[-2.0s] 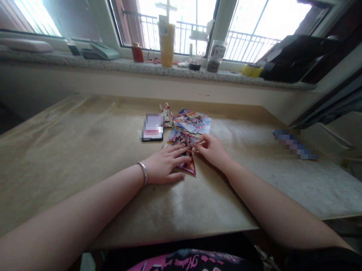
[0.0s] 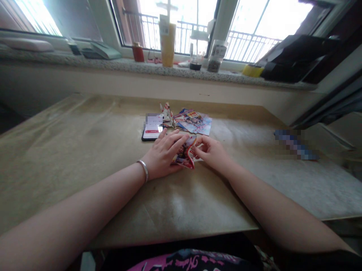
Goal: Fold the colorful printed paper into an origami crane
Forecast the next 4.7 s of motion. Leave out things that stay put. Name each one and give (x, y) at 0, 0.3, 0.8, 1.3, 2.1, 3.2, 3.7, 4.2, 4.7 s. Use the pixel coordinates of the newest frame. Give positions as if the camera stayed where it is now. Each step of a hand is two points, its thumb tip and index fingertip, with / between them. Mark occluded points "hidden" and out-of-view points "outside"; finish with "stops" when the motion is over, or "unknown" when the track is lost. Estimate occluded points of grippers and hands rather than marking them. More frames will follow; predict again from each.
colorful printed origami paper: (186, 152) (184, 147) (182, 148) (182, 147) (185, 140) (186, 145) (187, 146) stops
left hand: (184, 165)/(189, 136) (182, 158)/(185, 131) (181, 155)/(181, 127) (182, 153)/(185, 133) (184, 151)/(186, 143) stops
right hand: (191, 149)/(196, 149) (191, 149)/(195, 147) (191, 154)/(185, 148) (186, 153)/(185, 150) (194, 145)/(191, 146) (191, 148)/(191, 149) stops

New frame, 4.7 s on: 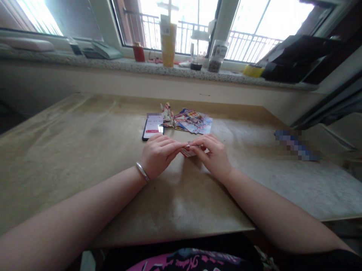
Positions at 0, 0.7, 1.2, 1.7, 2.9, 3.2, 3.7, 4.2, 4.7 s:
colorful printed origami paper: (188, 149) (187, 149) (187, 147) (185, 147) (186, 149) (186, 148) (187, 148) (185, 143) (185, 142)
left hand: (183, 150)/(186, 146) (181, 150)/(180, 149) (185, 152)/(184, 151) (182, 150)/(179, 152) (182, 151)/(177, 156) (181, 150)/(176, 155) (180, 148)/(176, 150) (177, 147)/(174, 151) (173, 140)/(175, 139)

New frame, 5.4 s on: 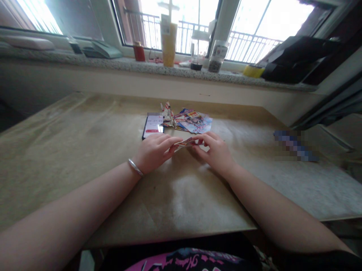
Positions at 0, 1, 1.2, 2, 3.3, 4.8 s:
colorful printed origami paper: (187, 143) (183, 149) (183, 148) stops
left hand: (176, 146)/(180, 142) (170, 139)/(169, 134) (168, 139)/(164, 130) (181, 163)/(181, 164) (175, 162)/(182, 164) (182, 167)/(190, 165)
right hand: (195, 146)/(193, 141) (193, 163)/(192, 165) (195, 164)/(193, 167) (191, 160)/(191, 159) (194, 152)/(201, 152) (195, 146)/(195, 138)

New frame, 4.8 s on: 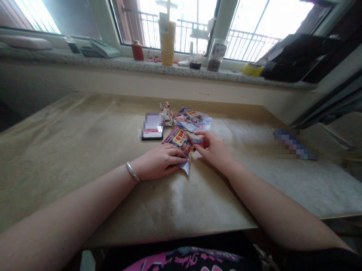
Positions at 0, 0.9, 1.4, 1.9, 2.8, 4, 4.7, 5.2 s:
colorful printed origami paper: (183, 146) (182, 152) (182, 154) (181, 153) (180, 150) (182, 144) stops
left hand: (181, 167)/(189, 164) (183, 165)/(189, 145) (183, 171)/(187, 136) (181, 160)/(188, 136) (183, 156)/(184, 137) (181, 154)/(177, 146) (182, 155)/(182, 144) (180, 151)/(181, 142)
right hand: (194, 146)/(194, 137) (192, 145)/(197, 150) (188, 152)/(187, 151) (188, 153)/(189, 153) (184, 155)/(183, 151) (191, 146)/(190, 147) (189, 150)/(188, 151) (188, 150)/(188, 150)

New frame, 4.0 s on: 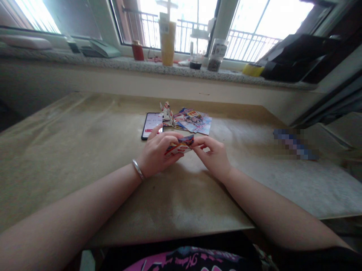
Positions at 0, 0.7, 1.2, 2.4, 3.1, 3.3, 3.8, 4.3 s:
colorful printed origami paper: (182, 145) (183, 146) (182, 147) (182, 139) (188, 140) stops
left hand: (182, 154)/(177, 146) (183, 155)/(183, 144) (181, 151)/(181, 142) (186, 154)/(183, 152) (182, 149)/(183, 146) (181, 148)/(181, 145) (181, 148)/(181, 147) (181, 150)/(182, 149)

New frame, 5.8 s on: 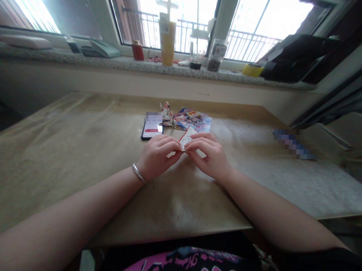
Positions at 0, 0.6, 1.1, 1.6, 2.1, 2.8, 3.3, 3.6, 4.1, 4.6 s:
colorful printed origami paper: (187, 139) (189, 138) (188, 139) (186, 140) (186, 140) (185, 140) (183, 134) (184, 130) stops
left hand: (183, 152)/(180, 153) (182, 150)/(179, 154) (183, 151)/(180, 153) (182, 149)/(177, 153) (180, 147)/(176, 152) (170, 139)/(171, 139) (168, 136)/(169, 138) (169, 139)/(170, 138) (169, 140)/(163, 130) (171, 145)/(179, 136)
right hand: (189, 152)/(186, 153) (189, 151)/(188, 154) (187, 152)/(185, 154) (194, 148)/(193, 150) (194, 146)/(192, 148) (193, 145)/(192, 139) (197, 144)/(194, 139) (196, 143)/(194, 140) (193, 141)/(195, 138) (192, 140)/(191, 140)

